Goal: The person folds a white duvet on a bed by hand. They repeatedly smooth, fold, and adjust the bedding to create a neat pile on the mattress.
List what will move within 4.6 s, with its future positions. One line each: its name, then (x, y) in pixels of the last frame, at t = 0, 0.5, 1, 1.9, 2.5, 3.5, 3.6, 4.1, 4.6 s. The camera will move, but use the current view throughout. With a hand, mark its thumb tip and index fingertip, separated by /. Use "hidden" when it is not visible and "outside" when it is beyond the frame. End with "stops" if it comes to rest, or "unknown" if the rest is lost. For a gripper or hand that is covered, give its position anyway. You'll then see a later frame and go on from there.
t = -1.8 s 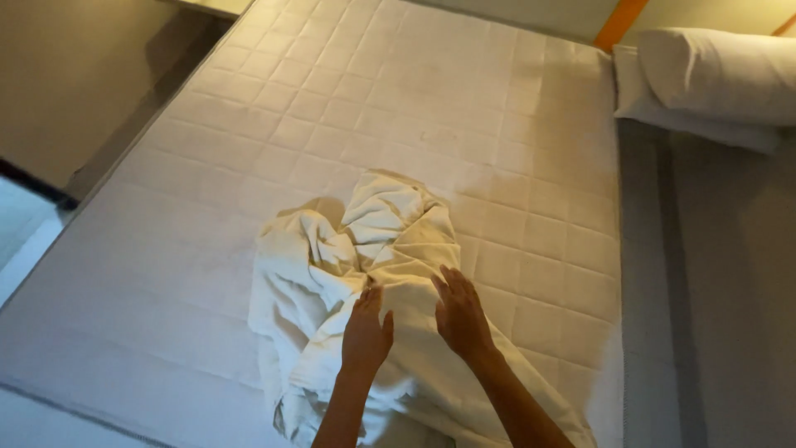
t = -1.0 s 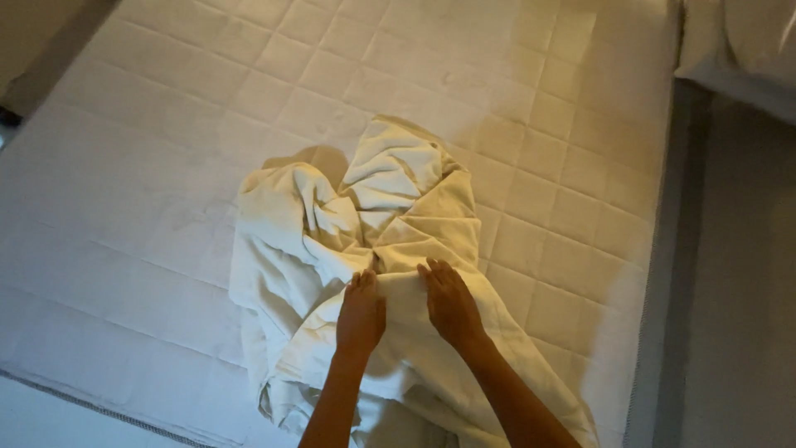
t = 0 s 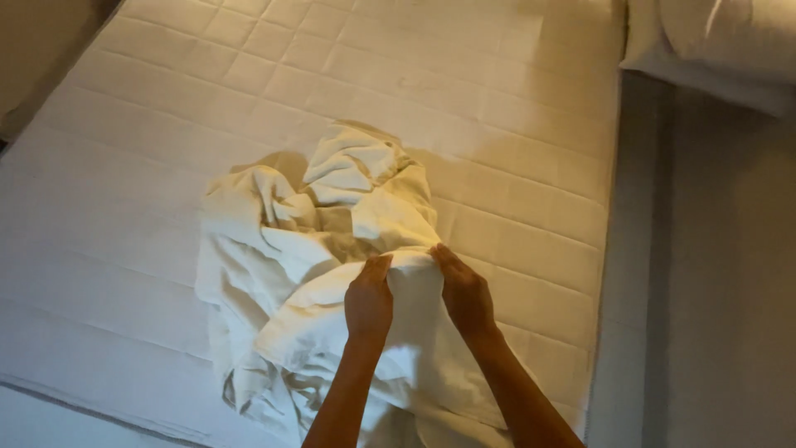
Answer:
white duvet: (354, 280) (381, 305) (403, 301) (369, 298) stops
left hand: (383, 270)/(389, 256) (585, 317)/(594, 297) (672, 379)/(678, 352) (372, 349)/(370, 314) (294, 368)/(292, 332) (264, 341)/(274, 308) (244, 337)/(260, 306) (219, 336)/(238, 310) (249, 320)/(269, 292)
right hand: (447, 269)/(434, 249) (643, 337)/(639, 312) (710, 388)/(715, 371) (439, 359)/(433, 324) (318, 407)/(323, 362) (298, 367)/(317, 329) (279, 361)/(297, 330) (269, 356)/(286, 325) (294, 350)/(316, 318)

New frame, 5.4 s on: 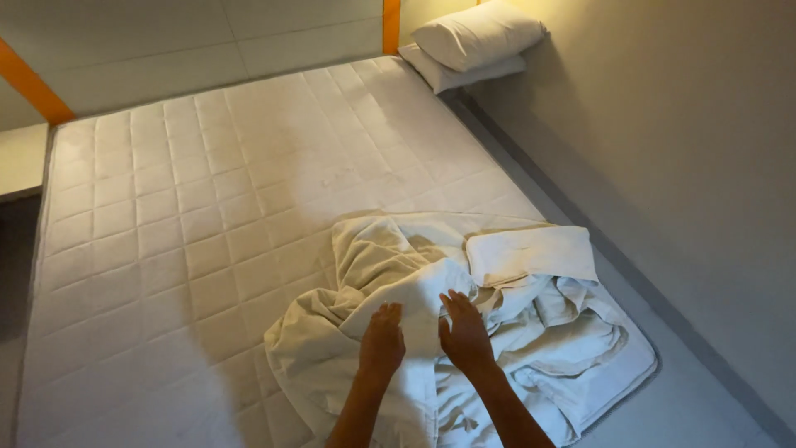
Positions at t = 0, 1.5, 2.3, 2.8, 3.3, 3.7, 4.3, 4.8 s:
white duvet: (442, 324) (433, 342) (452, 333) (445, 328) (391, 339) (431, 338) stops
left hand: (398, 329)/(396, 304) (405, 317)/(407, 311) (374, 335)/(377, 328) (227, 412)/(233, 401) outside (221, 430)/(216, 412) (418, 352)/(415, 336) (453, 342)/(451, 324)
right hand: (443, 320)/(445, 296) (443, 314)/(430, 301) (403, 317)/(395, 301) (251, 374)/(242, 357) outside/(133, 443) (257, 403)/(242, 381) (447, 339)/(442, 320) (478, 328)/(477, 310)

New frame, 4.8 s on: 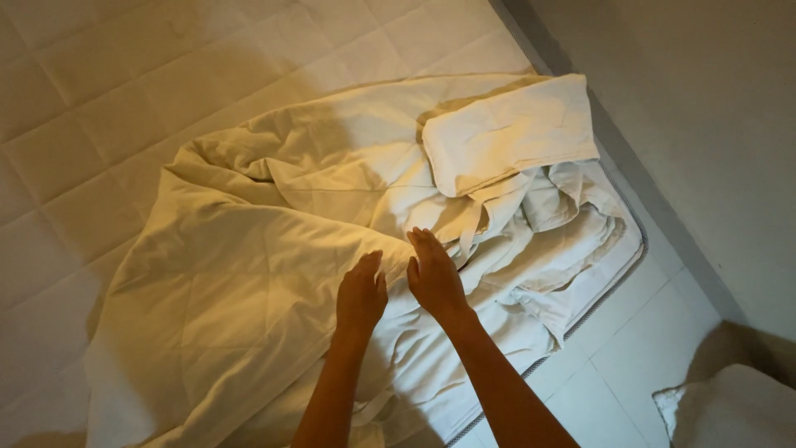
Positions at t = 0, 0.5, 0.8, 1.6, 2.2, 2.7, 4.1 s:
white duvet: (361, 243) (357, 247) (363, 243) (350, 273) (284, 310) (310, 317) (340, 319)
left hand: (382, 275)/(379, 252) (397, 287)/(392, 259) (386, 286)/(388, 265) (209, 322)/(214, 314) outside outside outside
right hand: (414, 259)/(412, 233) (416, 261)/(410, 253) (409, 264)/(399, 251) (221, 311)/(208, 293) outside outside outside

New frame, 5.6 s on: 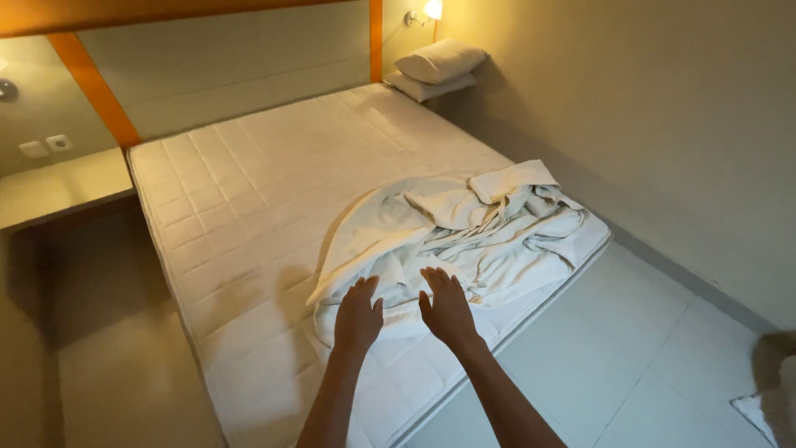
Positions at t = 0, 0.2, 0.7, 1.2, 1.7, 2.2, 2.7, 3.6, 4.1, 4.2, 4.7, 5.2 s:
left hand: (381, 302)/(375, 277) (365, 302)/(361, 279) (343, 315)/(345, 289) (334, 307)/(336, 281) (329, 299)/(333, 274) (318, 300)/(327, 276) (316, 300)/(326, 278) (311, 278)/(325, 260) (310, 278)/(325, 261) (309, 278)/(323, 261) (304, 272)/(319, 255) (311, 258)/(328, 243)
right hand: (423, 293)/(422, 270) (409, 300)/(412, 276) (388, 317)/(395, 292) (395, 309)/(404, 285) (376, 305)/(386, 282) (352, 317)/(368, 295) (356, 317)/(373, 297) (335, 305)/(356, 290) (332, 305)/(354, 293) (333, 305)/(355, 292) (330, 294)/(351, 280) (326, 282)/(347, 272)

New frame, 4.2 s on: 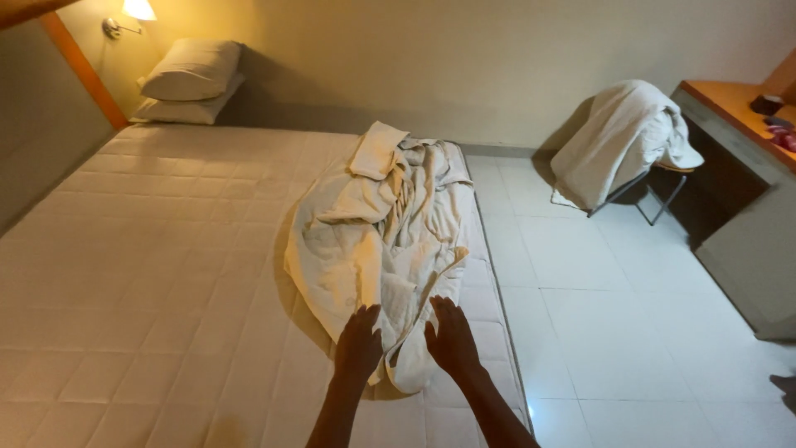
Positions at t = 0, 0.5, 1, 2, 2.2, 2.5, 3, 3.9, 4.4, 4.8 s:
white duvet: (379, 245) (379, 245) (379, 245) (379, 245) (379, 245) (379, 245) (381, 288) (372, 277) (360, 282) (344, 296)
left hand: (379, 330)/(377, 306) (368, 331)/(363, 306) (350, 319)/(350, 294) (366, 329)/(366, 311) (375, 333)/(374, 316) (379, 335)/(374, 317) (392, 338)/(382, 326) (353, 344)/(357, 335) (299, 376)/(305, 361) (270, 399)/(279, 381)
right hand: (429, 323)/(435, 298) (414, 320)/(419, 294) (394, 319)/(403, 295) (389, 326)/(395, 306) (389, 332)/(395, 314) (394, 346)/(402, 332) (397, 356)/(399, 342) (374, 362)/(369, 345) (322, 382)/(318, 371) (290, 411)/(288, 396)

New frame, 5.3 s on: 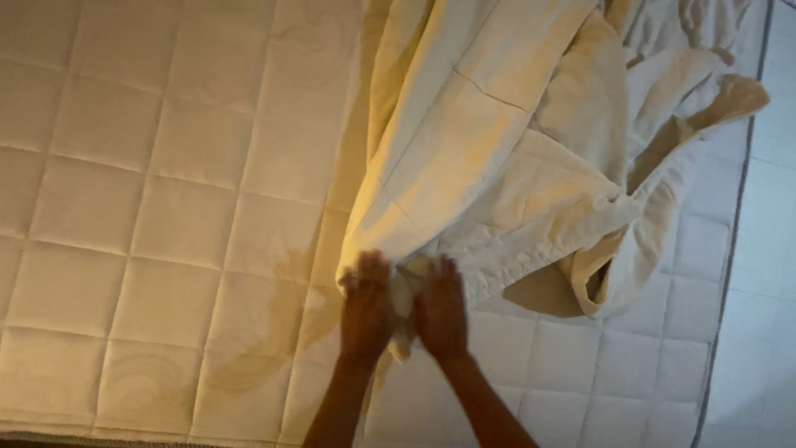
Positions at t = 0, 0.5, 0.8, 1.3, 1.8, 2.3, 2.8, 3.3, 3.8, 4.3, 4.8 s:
white duvet: (535, 149) (547, 163) (555, 201) (560, 304) (557, 337) (581, 299) (537, 309) (522, 394) (536, 412) (539, 424) (535, 421)
left hand: (386, 296)/(384, 260) (435, 304)/(425, 265) (428, 319)/(424, 286) (410, 364)/(406, 332) (421, 357)/(416, 320) (437, 339)/(429, 304) (430, 332)/(421, 294) (440, 373)/(438, 344) (465, 418)/(446, 397) (460, 428)/(450, 404) (468, 412)/(453, 388)
right hand: (416, 295)/(429, 264) (454, 274)/(483, 245) (456, 291)/(484, 264) (443, 344)/(471, 319) (483, 317)/(508, 288) (490, 310)/(510, 279) (484, 306)/(502, 276) (501, 357)/(518, 337) (507, 380)/(527, 360) (511, 384)/(539, 366) (494, 388)/(520, 369)

